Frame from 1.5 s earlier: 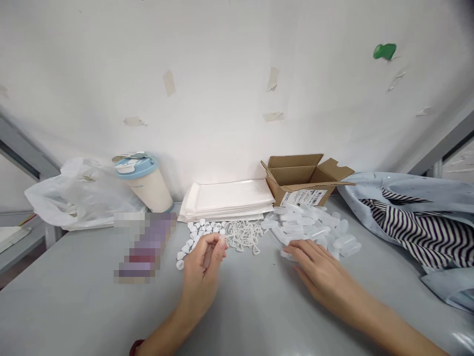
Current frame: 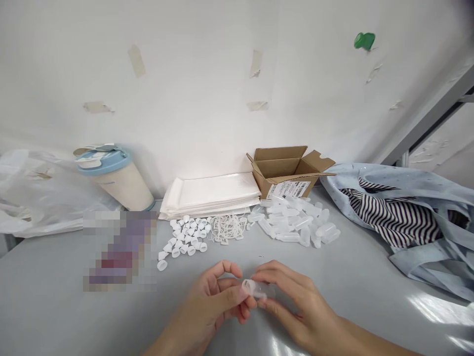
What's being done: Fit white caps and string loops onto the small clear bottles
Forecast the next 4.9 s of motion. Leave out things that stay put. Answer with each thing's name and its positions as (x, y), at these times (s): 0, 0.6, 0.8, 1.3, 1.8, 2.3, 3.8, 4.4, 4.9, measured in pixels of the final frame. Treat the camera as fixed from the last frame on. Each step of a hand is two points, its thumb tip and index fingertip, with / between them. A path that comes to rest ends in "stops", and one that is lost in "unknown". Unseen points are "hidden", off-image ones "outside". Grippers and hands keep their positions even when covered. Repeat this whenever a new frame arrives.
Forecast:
small clear bottle: (256, 289) (259, 292) (261, 324) outside outside (140, 343) outside stops
white string loop: (244, 287) (242, 268) (246, 299) (256, 336) (243, 344) (156, 297) (138, 305) stops
left hand: (249, 284)/(243, 281) (250, 283)/(252, 281) (248, 311)/(255, 304) outside/(262, 350) outside (146, 342)/(154, 300) (171, 245)/(174, 231) (205, 246)/(209, 239) (221, 248)/(227, 245)
right hand: (265, 299)/(250, 285) (262, 297)/(248, 277) (260, 327)/(250, 295) outside/(249, 354) outside (280, 292)/(274, 291) (284, 256)/(281, 258) (281, 228)/(277, 229) (280, 232)/(262, 229)

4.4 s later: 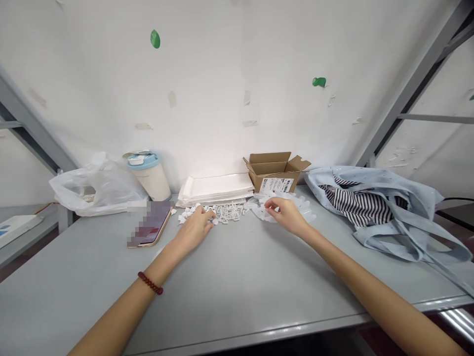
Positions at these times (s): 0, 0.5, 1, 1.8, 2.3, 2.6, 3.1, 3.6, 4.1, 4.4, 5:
small clear bottle: hidden (259, 211) (255, 217) (245, 231) (247, 232) (246, 232) (253, 240) (248, 242) (246, 246) (212, 257) (162, 265)
white string loop: hidden hidden (223, 217) (236, 231) (243, 225) (242, 220) (244, 218) (243, 219) (242, 224) (217, 230) (174, 240)
left hand: (212, 223)/(214, 220) (223, 223)/(227, 223) (223, 220)/(226, 222) (237, 231)/(240, 232) (238, 235)/(245, 230) (238, 235)/(247, 230) (244, 242)/(252, 231) (245, 248)/(253, 232) (245, 252)/(253, 235) (211, 265)/(220, 242) (160, 273)/(171, 250)
right hand: (268, 209)/(265, 211) (269, 215)/(255, 215) (259, 218)/(251, 214) (248, 235)/(242, 229) (249, 236)/(242, 222) (248, 232)/(240, 225) (251, 229)/(242, 232) (248, 235)/(239, 230) (248, 238)/(234, 238) (242, 242)/(237, 235) (245, 233)/(244, 233)

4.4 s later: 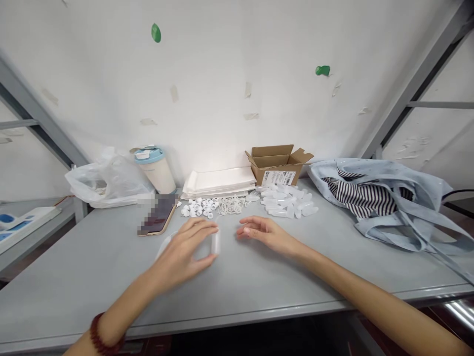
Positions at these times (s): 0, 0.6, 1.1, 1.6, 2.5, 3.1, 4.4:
small clear bottle: (216, 242) (170, 250) stops
small clear bottle: hidden hidden hidden hidden (272, 210) (274, 212) (249, 228)
white string loop: (220, 219) (180, 229) stops
white string loop: hidden hidden hidden hidden hidden (222, 216) (255, 220)
left hand: (214, 250)/(223, 230) (168, 257)/(178, 238) (166, 260)/(177, 239) (169, 258)/(178, 237) (220, 217)/(224, 217) (230, 215)/(230, 216) (242, 227)/(250, 221)
right hand: (244, 230)/(239, 225) (247, 222)/(245, 223) (247, 223)/(246, 225) (249, 219)/(247, 223) (278, 214)/(270, 210) (287, 214)/(274, 214) (247, 229)/(243, 220)

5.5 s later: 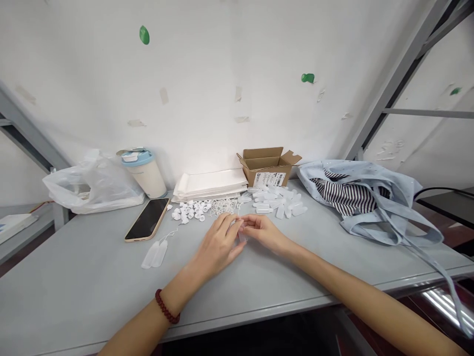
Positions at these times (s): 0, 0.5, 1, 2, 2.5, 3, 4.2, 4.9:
small clear bottle: (241, 233) (234, 236) (174, 251) (168, 251) stops
small clear bottle: hidden hidden hidden hidden (260, 205) (259, 209) (243, 220) (245, 216)
white string loop: (238, 217) (233, 219) (182, 232) stops
left hand: (241, 238)/(246, 223) (235, 245)/(240, 229) (175, 260)/(181, 241) (171, 261)/(179, 237) (221, 215)/(225, 217) (221, 217)/(226, 219) (232, 216)/(235, 218) (224, 208)/(223, 210)
right hand: (238, 229)/(231, 223) (239, 234)/(229, 230) (238, 234)/(232, 227) (241, 227)/(237, 223) (263, 206)/(257, 204) (268, 212)/(255, 209) (245, 224)/(241, 214) (245, 219)/(258, 217)

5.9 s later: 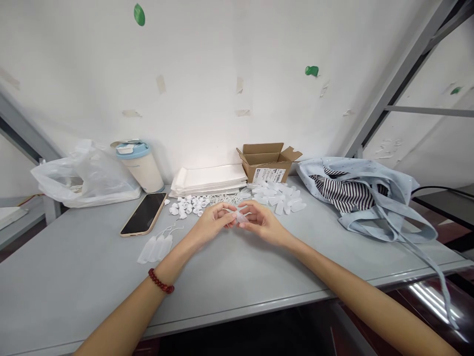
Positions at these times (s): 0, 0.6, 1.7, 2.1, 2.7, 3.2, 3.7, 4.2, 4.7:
small clear bottle: (241, 217) (241, 219) (248, 216) (246, 218) (243, 221) (240, 227) (188, 247) (176, 247) (175, 247)
white string loop: (231, 211) (232, 214) (242, 199) (241, 201) (241, 206) (239, 210) (193, 227) (181, 226) (181, 226)
left hand: (238, 214)/(237, 213) (239, 215)/(241, 216) (246, 224)/(242, 205) (247, 225)/(247, 211) (243, 228)/(249, 215) (242, 235)/(247, 217) (189, 258)/(192, 237) (178, 257)/(182, 239) (175, 254)/(180, 238)
right hand: (241, 225)/(238, 209) (239, 225)/(239, 215) (247, 209)/(243, 210) (246, 211)/(240, 211) (240, 218)/(236, 213) (243, 220)/(231, 219) (238, 224)/(230, 220) stops

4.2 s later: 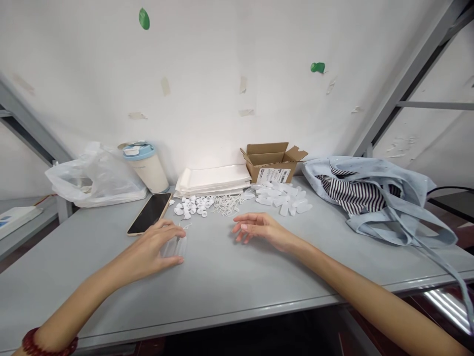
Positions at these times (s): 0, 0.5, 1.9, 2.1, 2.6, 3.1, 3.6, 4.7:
small clear bottle: hidden hidden (264, 203) (265, 201) (263, 204) (257, 207) (243, 218) (243, 218)
white string loop: hidden hidden hidden (229, 212) (214, 206) (219, 205) (234, 210) (237, 210)
left hand: (183, 257)/(186, 239) (180, 254)/(185, 238) (223, 213)/(232, 214) (222, 217)/(231, 216) (221, 204)/(222, 205) (222, 201)/(217, 201) (236, 214)/(235, 213) (241, 212)/(241, 214)
right hand: (241, 226)/(233, 222) (241, 225)/(234, 222) (264, 205)/(258, 201) (274, 207)/(260, 201) (266, 209)/(258, 203) (263, 210)/(259, 211) (243, 223)/(245, 216) (245, 224)/(238, 213)

